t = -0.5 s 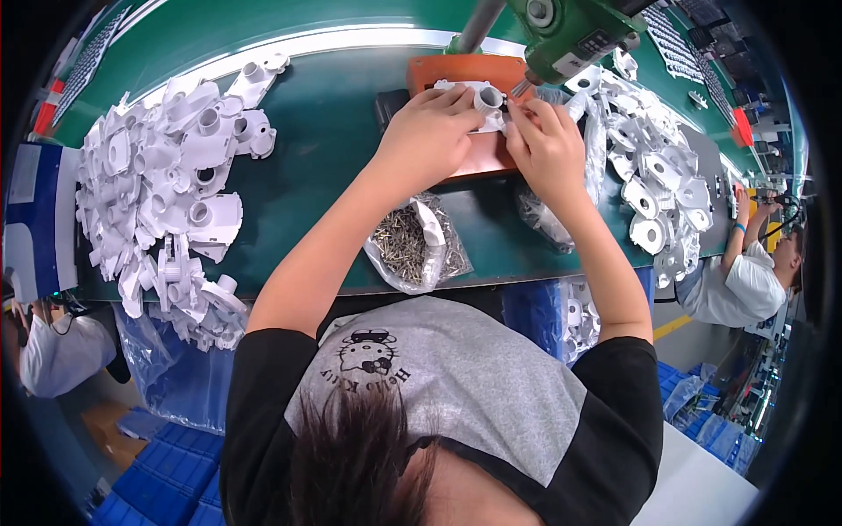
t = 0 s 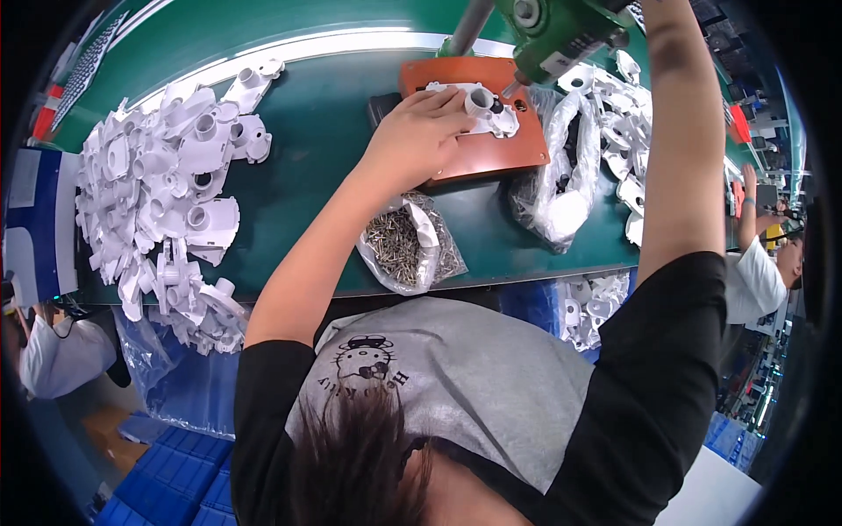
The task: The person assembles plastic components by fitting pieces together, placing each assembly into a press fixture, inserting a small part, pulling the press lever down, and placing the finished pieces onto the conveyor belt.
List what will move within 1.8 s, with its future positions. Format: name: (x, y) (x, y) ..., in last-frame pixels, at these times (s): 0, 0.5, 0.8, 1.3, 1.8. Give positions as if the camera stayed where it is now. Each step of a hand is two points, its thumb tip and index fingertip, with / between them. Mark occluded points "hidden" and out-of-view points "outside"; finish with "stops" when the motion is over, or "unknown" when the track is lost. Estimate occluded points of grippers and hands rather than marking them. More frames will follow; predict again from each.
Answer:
white plastic assembly with round socket: (482, 110) (472, 114) (492, 115) (432, 79) (442, 35)
metal press lever with red grip: hidden (641, 139) (687, 77) outside hidden
left hand: (447, 131)/(468, 120) (437, 138)/(453, 125) (450, 122)/(460, 95) (394, 41)/(402, 41) (314, 67)/(301, 33)
right hand: (644, 2)/(641, 3) (675, 227)/(665, 220) (781, 160)/(773, 125) (637, 193)/(648, 181) (645, 243)/(641, 244)

